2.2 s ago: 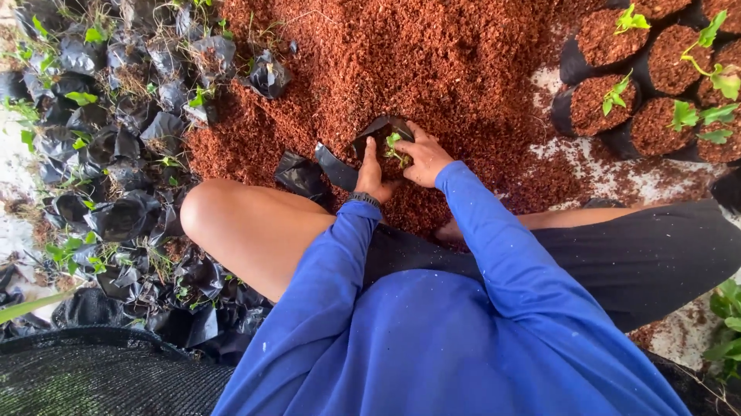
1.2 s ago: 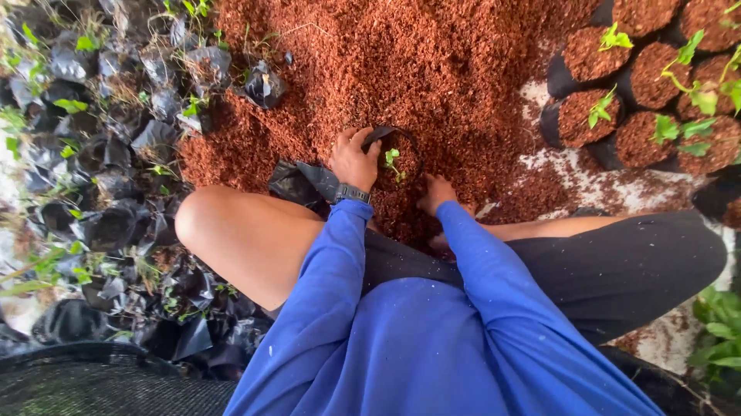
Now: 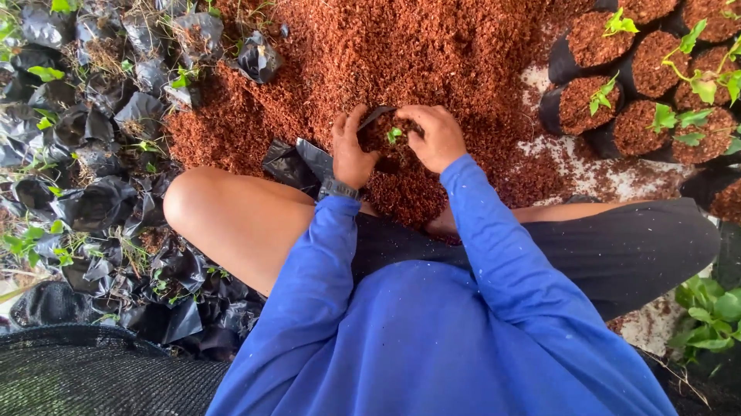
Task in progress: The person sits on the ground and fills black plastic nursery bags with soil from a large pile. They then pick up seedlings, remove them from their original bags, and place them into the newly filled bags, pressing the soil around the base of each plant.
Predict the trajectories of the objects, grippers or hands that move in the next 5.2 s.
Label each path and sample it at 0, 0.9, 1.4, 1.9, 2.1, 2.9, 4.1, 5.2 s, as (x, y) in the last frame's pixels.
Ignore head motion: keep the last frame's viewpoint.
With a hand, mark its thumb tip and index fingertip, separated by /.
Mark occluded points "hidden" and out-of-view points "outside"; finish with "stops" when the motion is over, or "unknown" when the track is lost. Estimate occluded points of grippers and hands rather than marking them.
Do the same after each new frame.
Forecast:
black nursery bag with seedling: (388, 139) (405, 136) (396, 131) (399, 133) (403, 136) stops
left hand: (379, 150)/(365, 112) (403, 156)/(393, 125) (403, 148)/(398, 135) (398, 144)/(388, 127) (384, 146)/(387, 117) (360, 144)/(362, 134) (381, 158)/(386, 114) (375, 151)/(390, 123)
right hand: (412, 139)/(397, 118) (419, 201)/(432, 168) (423, 133)/(421, 120) (424, 152)/(423, 130) (420, 157)/(433, 130) (429, 154)/(436, 147) (418, 213)/(423, 182) (430, 156)/(420, 128)

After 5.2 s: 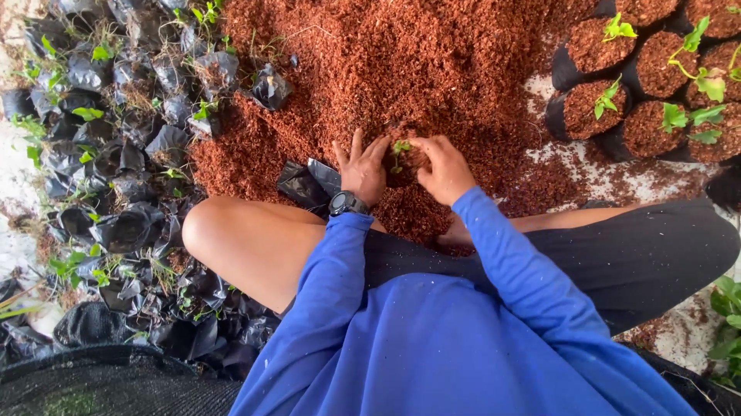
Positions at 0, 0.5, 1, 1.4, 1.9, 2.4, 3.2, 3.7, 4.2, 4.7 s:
left hand: (375, 167)/(388, 139) (392, 129)/(393, 125) (370, 152)/(349, 139) (387, 179)/(384, 189) (390, 171)/(375, 185) (382, 183)/(381, 186) (384, 135)/(385, 125) (378, 131)/(379, 122) (374, 158)/(364, 131) (376, 153)/(370, 140)
right hand: (426, 169)/(415, 143) (428, 161)/(403, 141) (429, 166)/(412, 148) (405, 191)/(398, 185) (417, 165)/(421, 166) (411, 183)/(409, 180) (434, 149)/(407, 146) (421, 154)/(394, 141) (437, 161)/(415, 139) (392, 173)/(391, 151)

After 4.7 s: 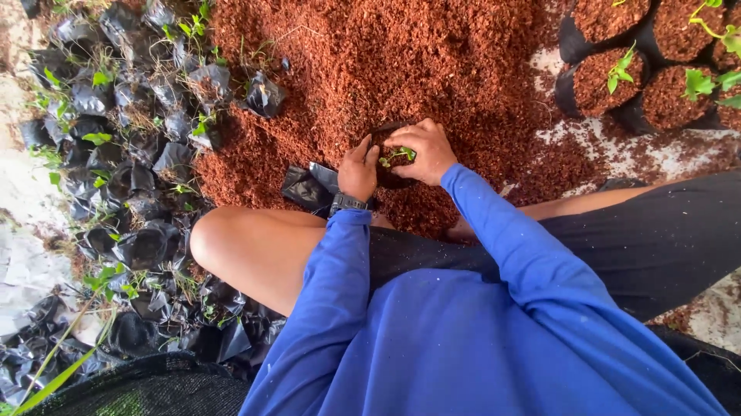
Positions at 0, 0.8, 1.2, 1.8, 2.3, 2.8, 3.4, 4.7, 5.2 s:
black nursery bag with seedling: (396, 156) (405, 151) (399, 154) (400, 163) (396, 153) (403, 147) (406, 149) (421, 153) (418, 155)
left hand: (376, 148)/(369, 136) (378, 162)/(399, 141) (386, 190)/(403, 156) (374, 170)/(394, 144) (363, 148)/(370, 134) (404, 163)/(382, 104) (397, 151)/(390, 107) (422, 152)/(413, 115) (427, 155)/(414, 115)
right hand: (394, 168)/(391, 145) (418, 219)/(432, 178) (446, 178)/(444, 163) (452, 149)/(434, 130) (431, 227)/(436, 188) (445, 182)/(444, 168) (421, 184)/(410, 139) (442, 152)/(449, 140) (428, 213)/(422, 169)

